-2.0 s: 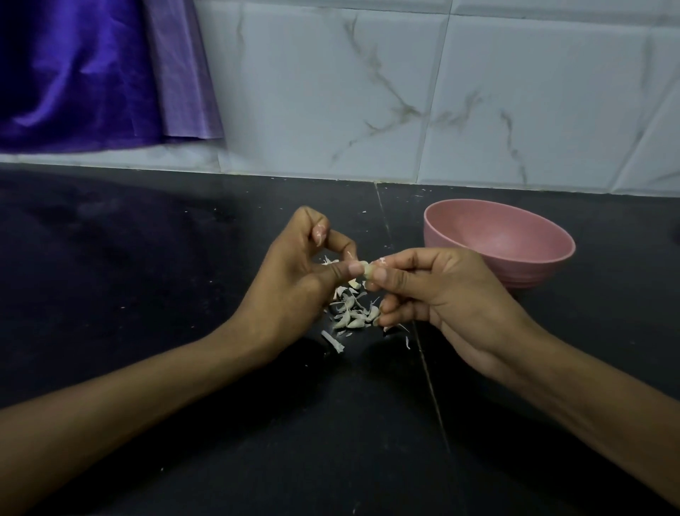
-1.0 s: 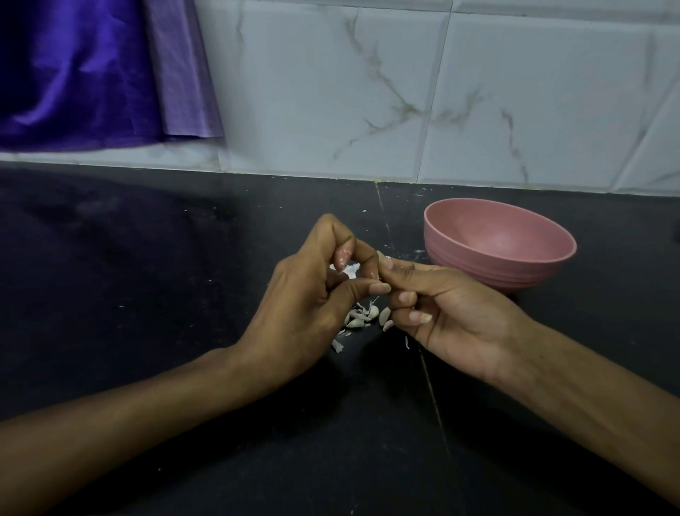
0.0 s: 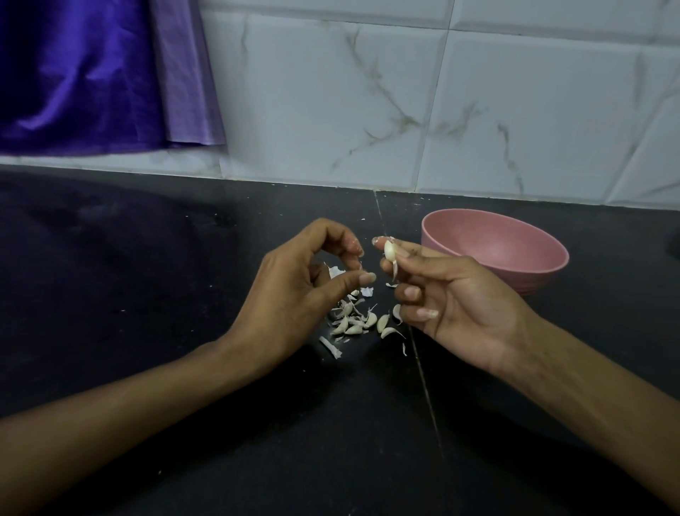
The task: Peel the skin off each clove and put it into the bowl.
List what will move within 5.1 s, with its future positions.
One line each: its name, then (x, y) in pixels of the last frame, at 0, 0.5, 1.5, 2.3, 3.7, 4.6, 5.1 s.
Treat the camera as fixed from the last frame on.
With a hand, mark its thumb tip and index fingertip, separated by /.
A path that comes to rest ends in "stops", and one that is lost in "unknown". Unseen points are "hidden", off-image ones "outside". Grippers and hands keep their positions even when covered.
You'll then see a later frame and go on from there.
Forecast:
garlic clove: (390, 251) (390, 256) (383, 260) (384, 257) (377, 267) stops
left hand: (375, 276)/(359, 254) (378, 277)/(367, 266) (386, 284)/(368, 269) (385, 288)/(379, 283) (366, 271)/(372, 268) (364, 272)/(377, 271) (359, 269)/(367, 276)
right hand: (389, 262)/(368, 248) (388, 261)/(376, 253) (379, 264)/(370, 260) (383, 259)/(367, 252) (386, 272)/(369, 256) (383, 279)/(372, 263) (381, 275)/(367, 260)

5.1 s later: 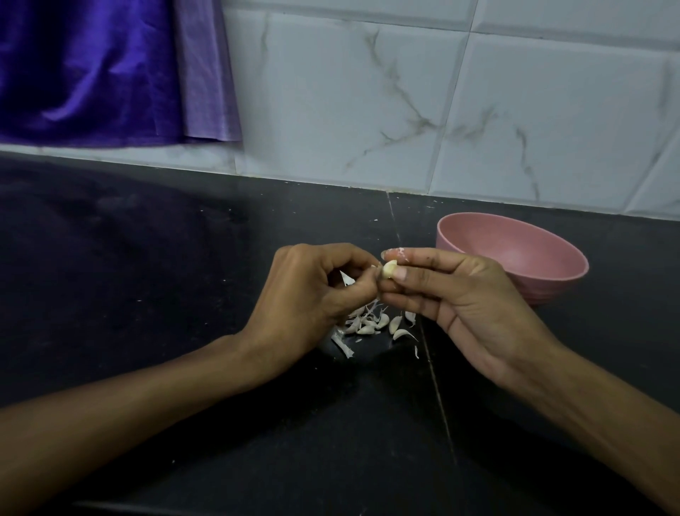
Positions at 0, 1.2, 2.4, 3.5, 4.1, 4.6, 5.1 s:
left hand: (374, 269)/(382, 276) (360, 264)/(374, 260) (381, 266)/(375, 255) (378, 263)/(374, 262) (382, 265)/(377, 268) (383, 268)/(377, 234) (382, 266)/(380, 262)
right hand: (397, 275)/(383, 260) (403, 267)/(400, 238) (401, 274)/(389, 244) (399, 283)/(385, 252) (399, 276)/(412, 245) (400, 272)/(403, 239) (404, 265)/(385, 247)

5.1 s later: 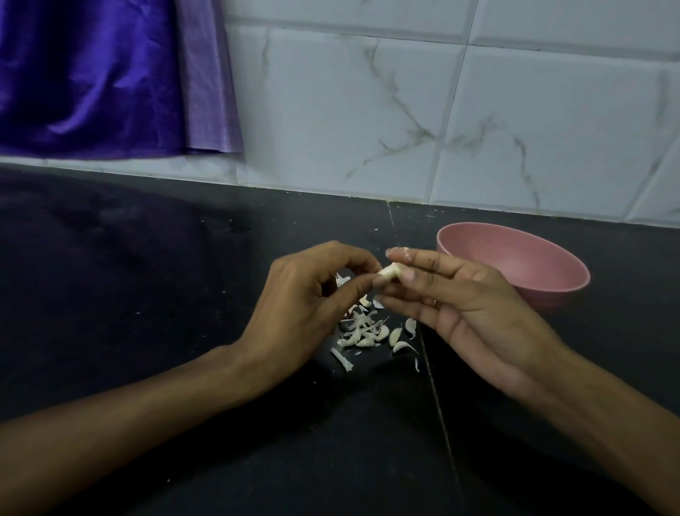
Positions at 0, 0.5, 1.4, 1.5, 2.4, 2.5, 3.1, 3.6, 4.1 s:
left hand: (382, 279)/(379, 274) (382, 279)/(391, 270) (379, 283)/(380, 284) (378, 279)/(381, 282) (379, 282)/(383, 282) (375, 276)/(379, 281) (377, 280)/(381, 287) (374, 273)/(377, 288) (382, 275)/(385, 288)
right hand: (403, 277)/(384, 258) (401, 277)/(381, 274) (398, 281)/(377, 276) (399, 279)/(374, 272) (396, 287)/(377, 276) (394, 290)/(377, 277) (396, 293)/(384, 274) (394, 288)/(385, 266) (389, 293)/(387, 269)

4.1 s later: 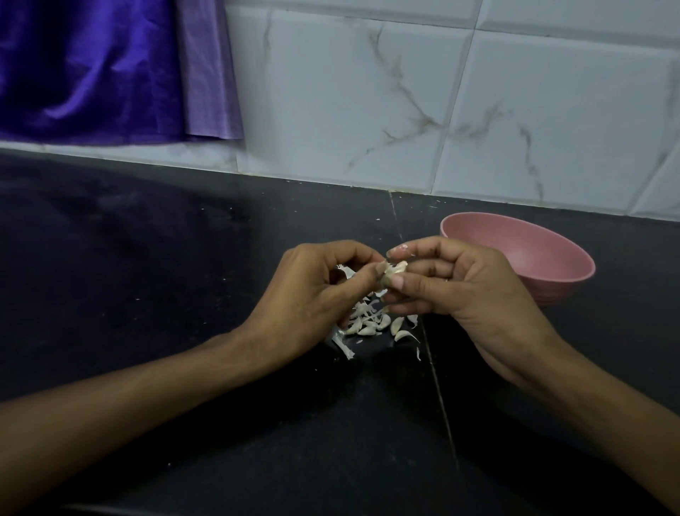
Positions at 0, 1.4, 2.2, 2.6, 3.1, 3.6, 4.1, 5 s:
left hand: (385, 263)/(387, 276) (381, 257)/(381, 271) (386, 271)/(387, 279) (380, 266)/(383, 281) (384, 269)/(386, 277) (384, 267)/(386, 275) (370, 249)/(369, 263) (383, 269)/(386, 267)
right hand: (392, 282)/(389, 258) (398, 278)/(381, 258) (397, 288)/(384, 269) (394, 289)/(381, 270) (391, 279)/(385, 265) (396, 272)/(386, 267) (396, 274)/(388, 255) (402, 283)/(397, 249)

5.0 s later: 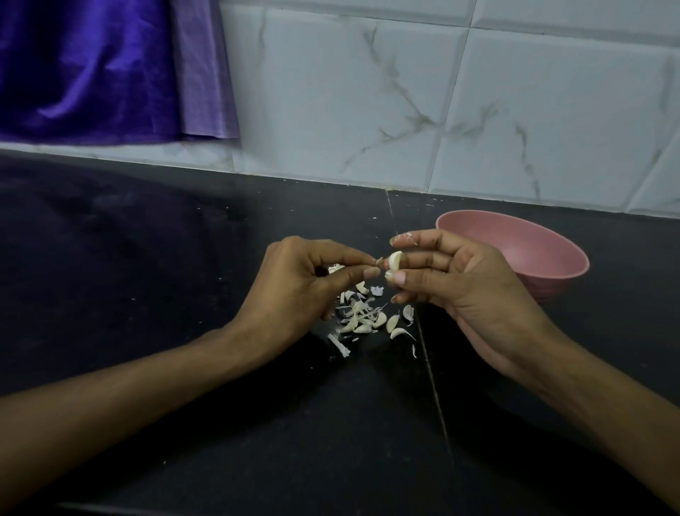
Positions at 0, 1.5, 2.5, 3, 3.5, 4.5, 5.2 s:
garlic clove: (393, 265) (387, 267) (384, 272) (384, 276) (384, 278) (390, 265) (388, 271)
left hand: (378, 266)/(381, 264) (386, 268)/(370, 260) (382, 254)/(377, 273) (375, 259)/(381, 286) (378, 263)/(381, 291) (384, 262)/(380, 275) (382, 266)/(372, 279)
right hand: (397, 280)/(392, 246) (397, 276)/(381, 260) (385, 283)/(364, 273) (385, 284)/(372, 276) (389, 288)/(380, 275) (396, 272)/(387, 261) (385, 280)/(388, 264)

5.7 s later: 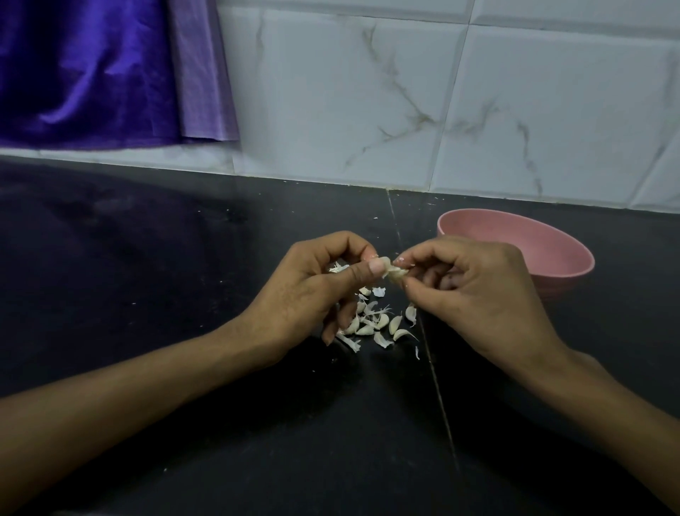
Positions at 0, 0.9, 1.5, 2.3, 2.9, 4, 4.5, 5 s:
left hand: (386, 261)/(377, 273) (382, 263)/(391, 263) (385, 289)/(379, 272) (386, 284)/(378, 279) (383, 275)/(381, 273) (368, 252)/(368, 284) (389, 293)/(391, 281) (380, 268)/(380, 284)
right hand: (396, 280)/(390, 268) (401, 276)/(389, 256) (393, 279)/(393, 241) (390, 280)/(416, 249) (403, 249)/(400, 267) (388, 277)/(386, 260) stops

